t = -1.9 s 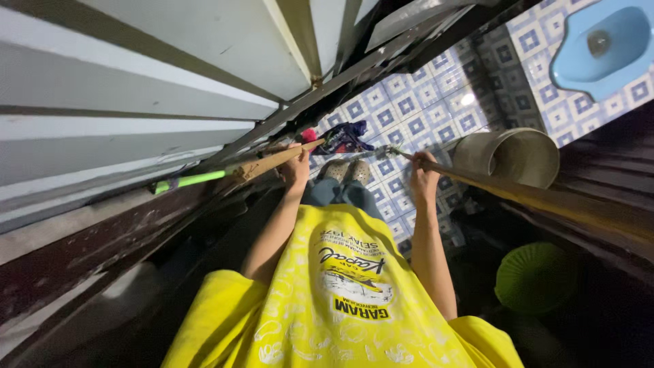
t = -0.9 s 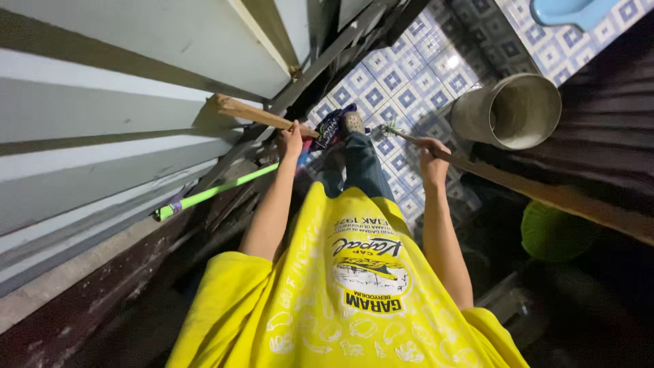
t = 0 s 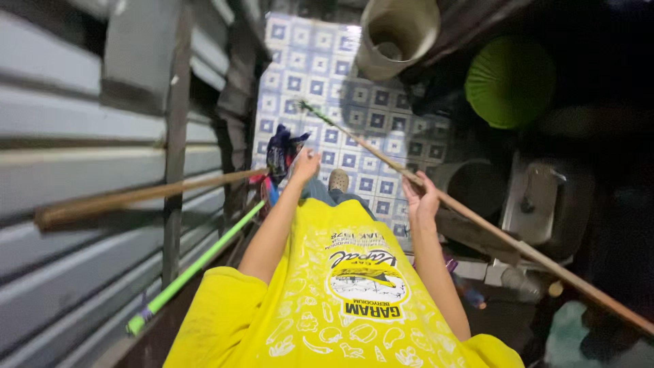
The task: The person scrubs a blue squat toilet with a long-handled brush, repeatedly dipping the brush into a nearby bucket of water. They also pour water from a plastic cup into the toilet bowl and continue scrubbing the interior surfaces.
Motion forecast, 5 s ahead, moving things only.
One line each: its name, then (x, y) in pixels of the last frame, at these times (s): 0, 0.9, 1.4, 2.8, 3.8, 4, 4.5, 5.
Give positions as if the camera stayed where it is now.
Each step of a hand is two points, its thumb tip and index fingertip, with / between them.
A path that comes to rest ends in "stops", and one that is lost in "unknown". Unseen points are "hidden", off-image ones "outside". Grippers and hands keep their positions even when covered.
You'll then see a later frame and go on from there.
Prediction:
long wooden-handled toilet brush: (407, 175) (406, 198) (408, 153) outside outside outside outside outside
left hand: (323, 151)/(313, 146) (406, 183)/(404, 178) (413, 128)/(407, 130) outside outside outside outside outside
right hand: (426, 178)/(419, 173) (411, 234)/(412, 228) (421, 182)/(419, 194) outside outside outside outside outside

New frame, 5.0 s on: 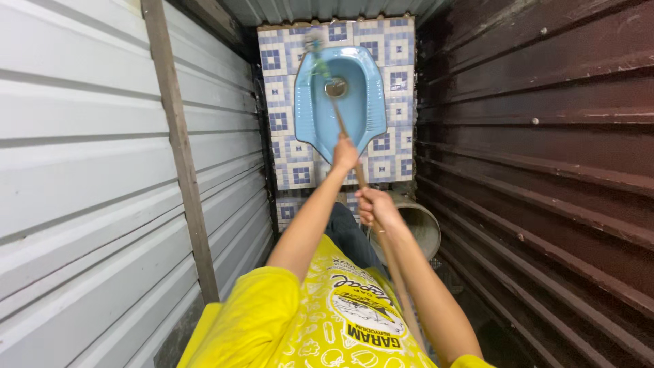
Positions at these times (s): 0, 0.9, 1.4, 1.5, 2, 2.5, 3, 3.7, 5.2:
long wooden-handled toilet brush: (360, 174) (363, 172) (348, 205) (342, 190) (344, 215) (330, 175) (338, 183) (332, 174) (391, 187)
left hand: (349, 141)/(348, 136) (353, 135)/(349, 135) (334, 178)/(331, 173) (328, 161)/(325, 157) (330, 184)/(329, 179) (317, 140)/(315, 140) (325, 149)/(321, 151) (320, 144)/(314, 144) (383, 153)/(378, 148)
right hand: (365, 188)/(359, 195) (368, 188)/(364, 196) (358, 225)/(358, 236) (350, 205)/(351, 215) (351, 234)/(351, 244) (333, 189)/(333, 197) (344, 200)/(343, 207) (338, 189)/(337, 197) (393, 209)/(385, 214)

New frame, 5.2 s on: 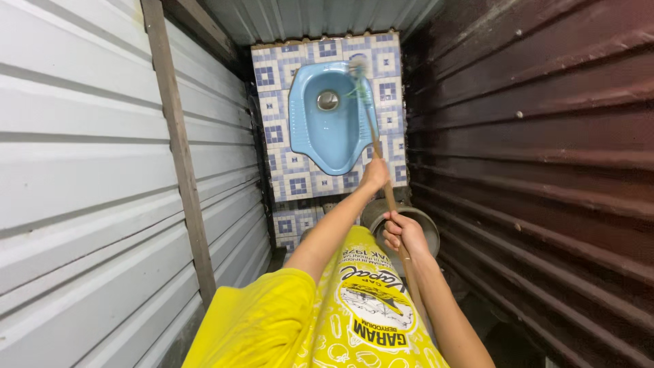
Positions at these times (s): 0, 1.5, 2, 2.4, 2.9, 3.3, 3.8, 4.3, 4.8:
long wooden-handled toilet brush: (388, 192) (340, 208) (392, 219) (390, 208) (387, 250) (399, 279) (402, 251) (405, 269) (406, 198)
left hand: (379, 160)/(373, 156) (329, 175)/(327, 174) (386, 179)/(385, 181) (387, 169)/(384, 171) (386, 211)/(383, 210) (401, 238)/(396, 238) (402, 214)/(396, 214) (408, 234)/(404, 234) (403, 160)/(400, 164)
right hand: (392, 212)/(384, 217) (347, 227)/(344, 235) (395, 237)/(390, 243) (394, 227)/(390, 233) (393, 274)/(388, 280) (403, 303)/(398, 308) (408, 272)/(404, 277) (409, 292)/(403, 299) (412, 214)/(408, 221)

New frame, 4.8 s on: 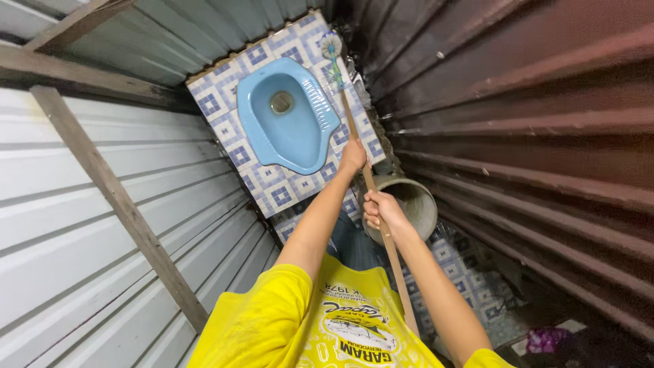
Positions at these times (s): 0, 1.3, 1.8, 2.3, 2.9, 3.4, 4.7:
long wooden-handled toilet brush: (368, 176) (299, 168) (288, 185) (302, 238) (311, 269) (325, 305) (356, 330)
left hand: (358, 139)/(358, 143) (283, 142)/(283, 141) (272, 159)/(270, 159) (292, 216)/(289, 206) (306, 251)/(302, 241) (321, 282)/(313, 273) (346, 312)/(341, 299)
right hand: (370, 191)/(368, 200) (299, 182)/(299, 188) (291, 200)/(292, 208) (310, 262)/(312, 272) (323, 295)/(324, 305) (339, 334)/(336, 340) (372, 356)/(374, 367)

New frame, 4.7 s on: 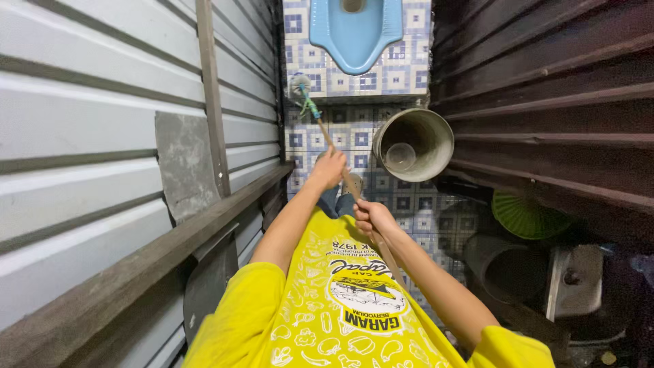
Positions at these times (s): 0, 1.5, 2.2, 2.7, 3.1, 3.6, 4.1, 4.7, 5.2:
long wooden-handled toilet brush: (349, 183) (400, 142) (392, 131) (410, 60) (370, 18) (396, 13) (352, 15) (338, 81) (359, 150)
left hand: (343, 174)/(342, 161) (392, 137)/(405, 130) (387, 126)/(400, 118) (412, 62)/(415, 49) (372, 14)/(370, 2) (395, 12)/outside (355, 14)/(352, 3) (341, 76)/(335, 69) (364, 146)/(355, 136)
right hand: (359, 200)/(358, 209) (400, 159)/(391, 164) (394, 145)/(383, 150) (413, 67)/(405, 75) (376, 24)/(373, 35) (401, 22)/(395, 32) (356, 22)/(355, 33) (347, 95)/(345, 104) (371, 168)/(369, 178)

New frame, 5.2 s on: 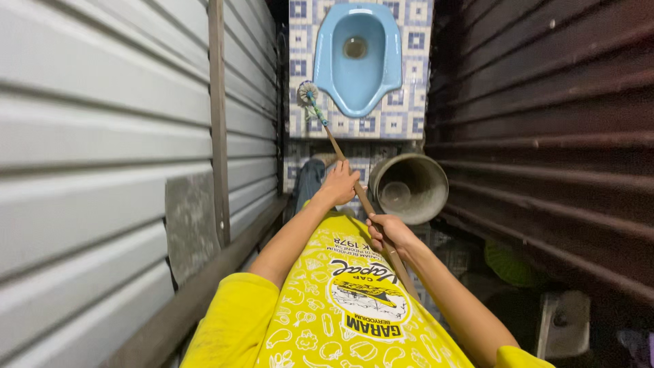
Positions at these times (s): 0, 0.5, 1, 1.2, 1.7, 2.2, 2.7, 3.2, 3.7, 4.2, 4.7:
long wooden-handled toilet brush: (361, 194) (369, 219) (358, 190) (365, 194) (365, 177) (360, 185) (364, 128) (395, 114) (407, 175) (395, 228) (348, 234)
left hand: (365, 189)/(357, 179) (373, 213)/(367, 201) (357, 182)/(355, 172) (365, 186)/(361, 175) (365, 165)/(360, 156) (361, 178)/(358, 164) (366, 116)/(361, 105) (398, 105)/(397, 95) (411, 169)/(410, 156) (398, 218)/(396, 204) (343, 218)/(341, 206)
right hand: (372, 214)/(371, 224) (380, 241)/(378, 252) (369, 211)/(368, 225) (375, 215)/(372, 228) (377, 202)/(373, 213) (369, 216)/(368, 228) (370, 148)/(366, 158) (399, 131)/(392, 140) (407, 200)/(399, 210) (399, 260)/(394, 272) (357, 257)/(357, 271)

